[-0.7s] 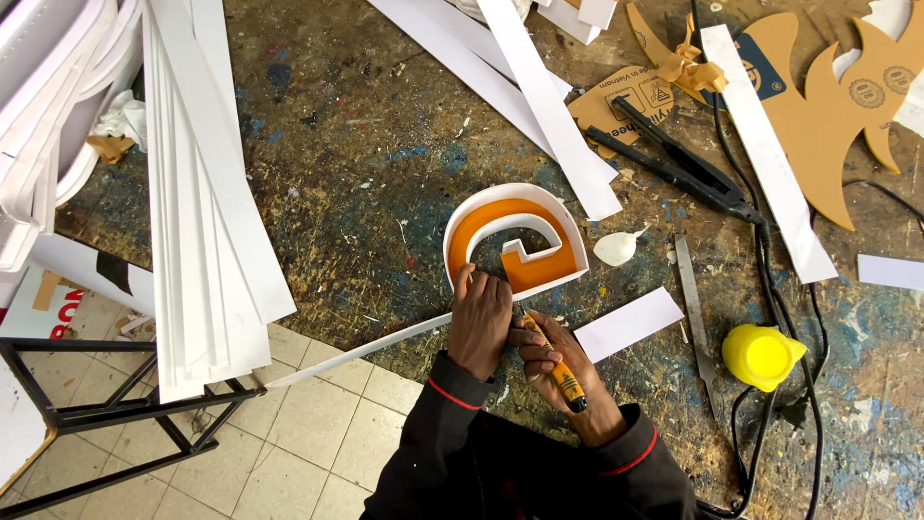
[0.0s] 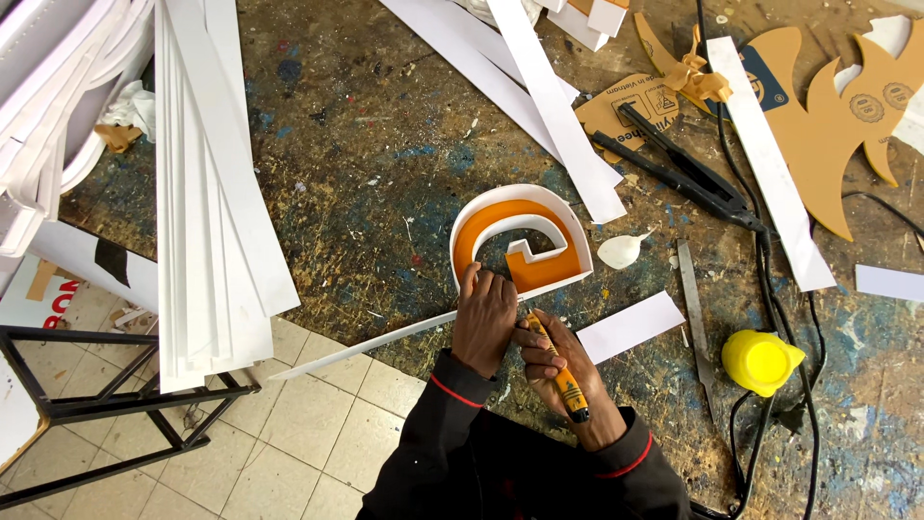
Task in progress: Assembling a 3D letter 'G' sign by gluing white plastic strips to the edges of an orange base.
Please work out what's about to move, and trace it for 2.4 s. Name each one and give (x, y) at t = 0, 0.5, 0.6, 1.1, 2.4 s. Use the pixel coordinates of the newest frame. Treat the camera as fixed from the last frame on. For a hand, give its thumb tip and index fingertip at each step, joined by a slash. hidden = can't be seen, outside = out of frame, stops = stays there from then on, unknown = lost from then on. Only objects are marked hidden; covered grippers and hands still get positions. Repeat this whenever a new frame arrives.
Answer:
yellow utility knife: (559, 371) (564, 371) (582, 389) (635, 317) (563, 329)
left hand: (506, 295)/(505, 298) (506, 296)/(508, 296) (505, 296)/(506, 294) (514, 299)/(510, 291) (536, 309)/(524, 301)
right hand: (538, 316)/(525, 321) (547, 311)/(533, 324) (565, 301)/(545, 319) (610, 315)/(618, 306) (557, 336)/(555, 327)

